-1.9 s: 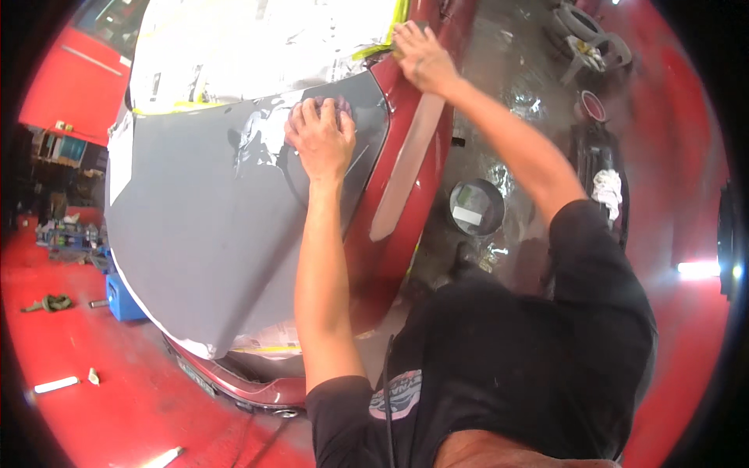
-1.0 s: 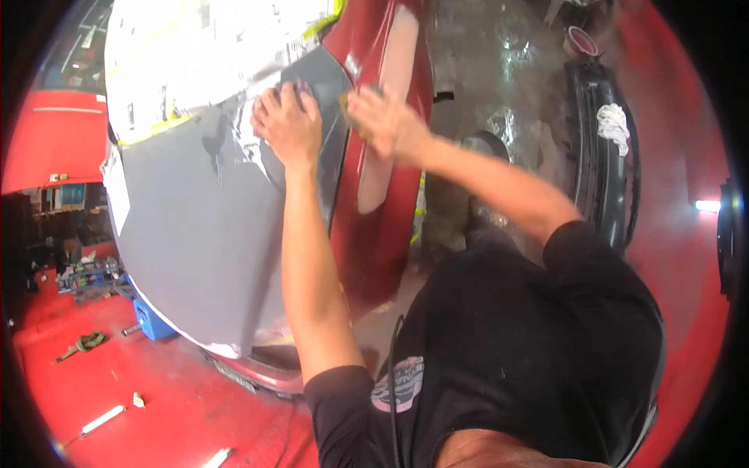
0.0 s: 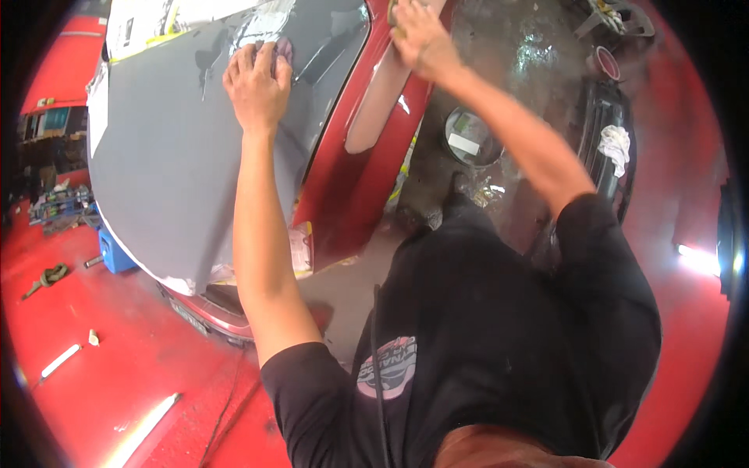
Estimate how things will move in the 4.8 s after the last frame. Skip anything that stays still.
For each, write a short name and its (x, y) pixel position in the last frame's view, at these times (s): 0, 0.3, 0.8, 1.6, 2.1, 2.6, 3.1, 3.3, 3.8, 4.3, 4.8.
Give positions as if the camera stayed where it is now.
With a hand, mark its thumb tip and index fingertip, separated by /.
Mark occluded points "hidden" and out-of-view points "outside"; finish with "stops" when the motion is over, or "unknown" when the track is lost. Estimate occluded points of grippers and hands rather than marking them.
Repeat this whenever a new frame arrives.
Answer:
purple rag: (276, 53) (274, 54) (285, 48) (302, 23) (320, 13) (309, 20) (314, 17) (324, 9) (312, 15) (311, 17) (318, 12)
sandpaper-wrapped yellow sanding block: (403, 14) (354, 74) outside outside outside outside outside outside outside outside outside
left hand: (279, 61)/(272, 44) (279, 61)/(270, 45) (283, 58)/(274, 41) (303, 36)/(298, 20) (323, 24)/(320, 6) (315, 31)/(312, 13) (319, 28)/(316, 11) (326, 22)/(323, 5) (318, 25)/(313, 8) stops
right hand: (400, 50)/(391, 32) (372, 91)/(358, 72) outside outside outside outside outside outside outside outside outside

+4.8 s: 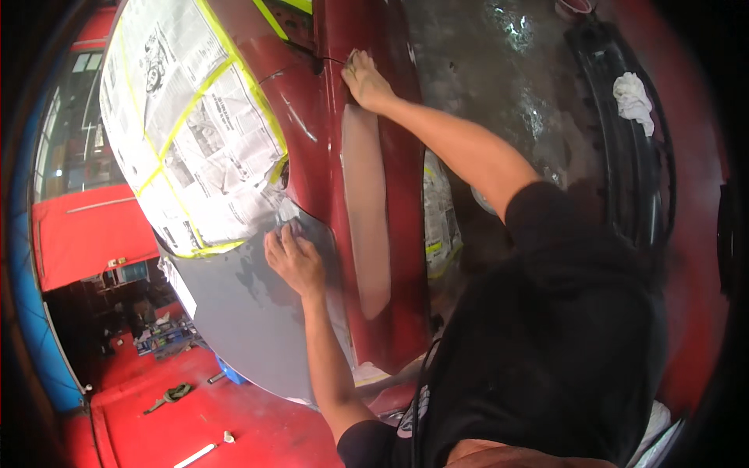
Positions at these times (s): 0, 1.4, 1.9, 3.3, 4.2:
purple rag: (291, 230) (289, 241) hidden (290, 237) (286, 253)
sandpaper-wrapped yellow sanding block: (356, 63) (314, 161) (295, 134) (290, 139) (372, 125)
left hand: (298, 243)/(284, 230) (299, 246)/(286, 235) (301, 242)/(288, 232) (301, 236)/(289, 227) (339, 212)/(321, 202)
right hand: (338, 87)/(348, 67) (299, 167)/(293, 138) (303, 154)/(280, 136) (293, 160)/(283, 131) (364, 132)/(366, 133)

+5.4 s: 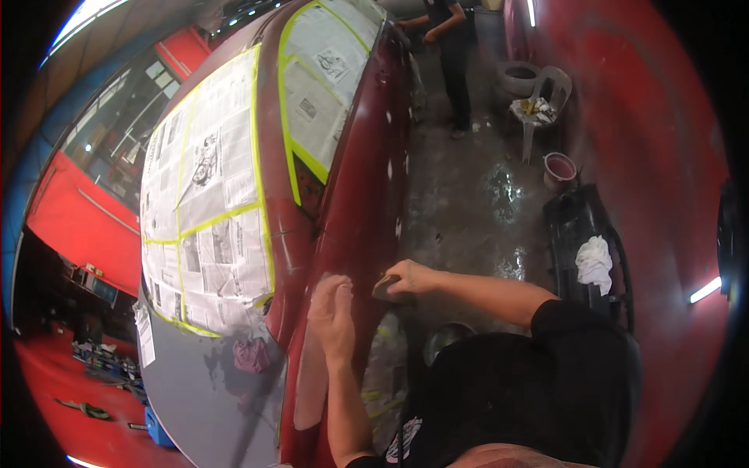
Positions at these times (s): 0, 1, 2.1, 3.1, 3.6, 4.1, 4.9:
sandpaper-wrapped yellow sanding block: (385, 284) (513, 302) (520, 310) (519, 311) (520, 319) (521, 316) (525, 315)
left hand: (344, 287)/(345, 279) outside/(550, 366) (434, 323)/(435, 295) (408, 378)/(405, 377) (410, 377)/(408, 376) (410, 373)/(408, 373) (414, 371)/(413, 369)
right hand: (392, 294)/(384, 284) (507, 308)/(514, 296) (515, 315)/(520, 307) (516, 315)/(521, 308) (517, 326)/(523, 318) (518, 321)/(524, 313) (525, 320)/(530, 311)

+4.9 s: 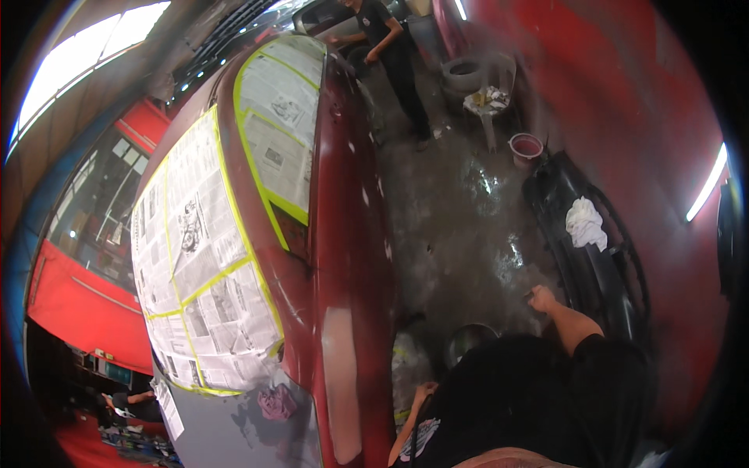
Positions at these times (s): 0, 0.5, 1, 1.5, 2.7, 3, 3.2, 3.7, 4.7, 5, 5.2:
sandpaper-wrapped yellow sanding block: (529, 297) (540, 302) (526, 266) (550, 253) (517, 187) (481, 142) (461, 114) (483, 126) hidden hidden hidden
left hand: (437, 384)/(436, 382) (441, 392)/(443, 392) (452, 400)/(455, 401) (460, 300)/(458, 301) (428, 204)/(428, 208) (411, 190)/(412, 193) (409, 155)/(410, 159) (397, 144)/(399, 146) (418, 124)/(419, 130) (424, 119)/(424, 125) (425, 121)/(427, 128)
right hand: (530, 302)/(532, 292) (541, 306)/(543, 296) (531, 272)/(531, 267) (555, 254)/(553, 253) (515, 187)/(518, 185) (483, 141)/(486, 140) (462, 115)/(464, 114) (479, 122)/(482, 122) (438, 101)/(438, 101) (436, 106)/(434, 107) (433, 107)/(431, 109)

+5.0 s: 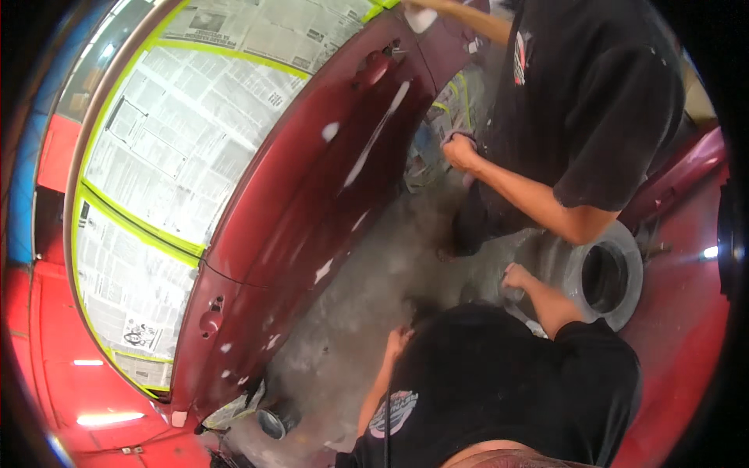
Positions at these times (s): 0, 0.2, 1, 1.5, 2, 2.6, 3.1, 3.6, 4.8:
dark red car door with newspaper-masked window: (272, 135) (272, 135) (272, 135) (272, 135) (272, 135) (293, 115) (299, 112) (285, 128) (298, 114)
left hand: (409, 334)/(405, 332) (399, 345)/(396, 345) (387, 313)/(387, 314) (423, 290)/(419, 291) (415, 152)/(415, 158) (395, 50)/(396, 61) (400, 52)/(400, 61) (396, 61)/(395, 69) (442, 24)/(433, 22)
right hand: (501, 286)/(504, 274) (495, 282)/(498, 269) (519, 297)/(527, 284) (521, 286)/(528, 273) (532, 297)/(539, 291) (519, 347)/(523, 345) (537, 321)/(538, 319) (531, 332)/(535, 332) (520, 324)/(526, 323)

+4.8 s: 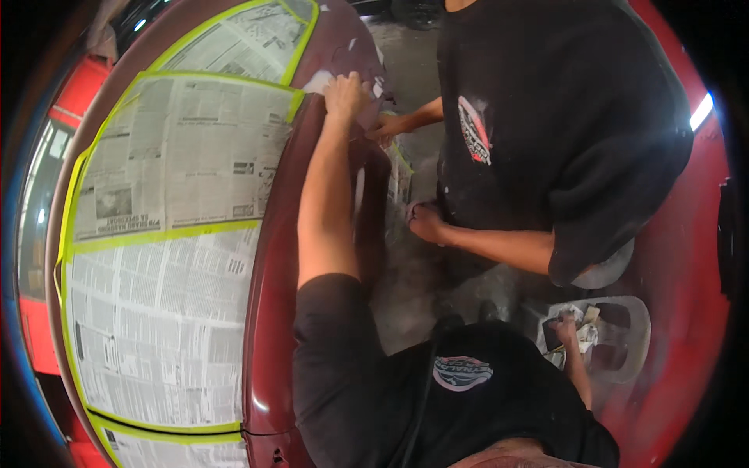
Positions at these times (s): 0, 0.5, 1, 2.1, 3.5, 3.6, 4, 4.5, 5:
sandpaper-wrapped yellow sanding block: hidden hidden hidden (428, 411) outside outside outside outside outside
left hand: (375, 80)/(363, 80) (427, 124)/(423, 116) (418, 227)/(419, 229) (433, 418)/(431, 413) outside outside outside outside outside
right hand: (554, 328)/(560, 323) (558, 377)/(560, 375) (553, 315)/(560, 305) (436, 414)/(431, 406) outside outside outside outside outside

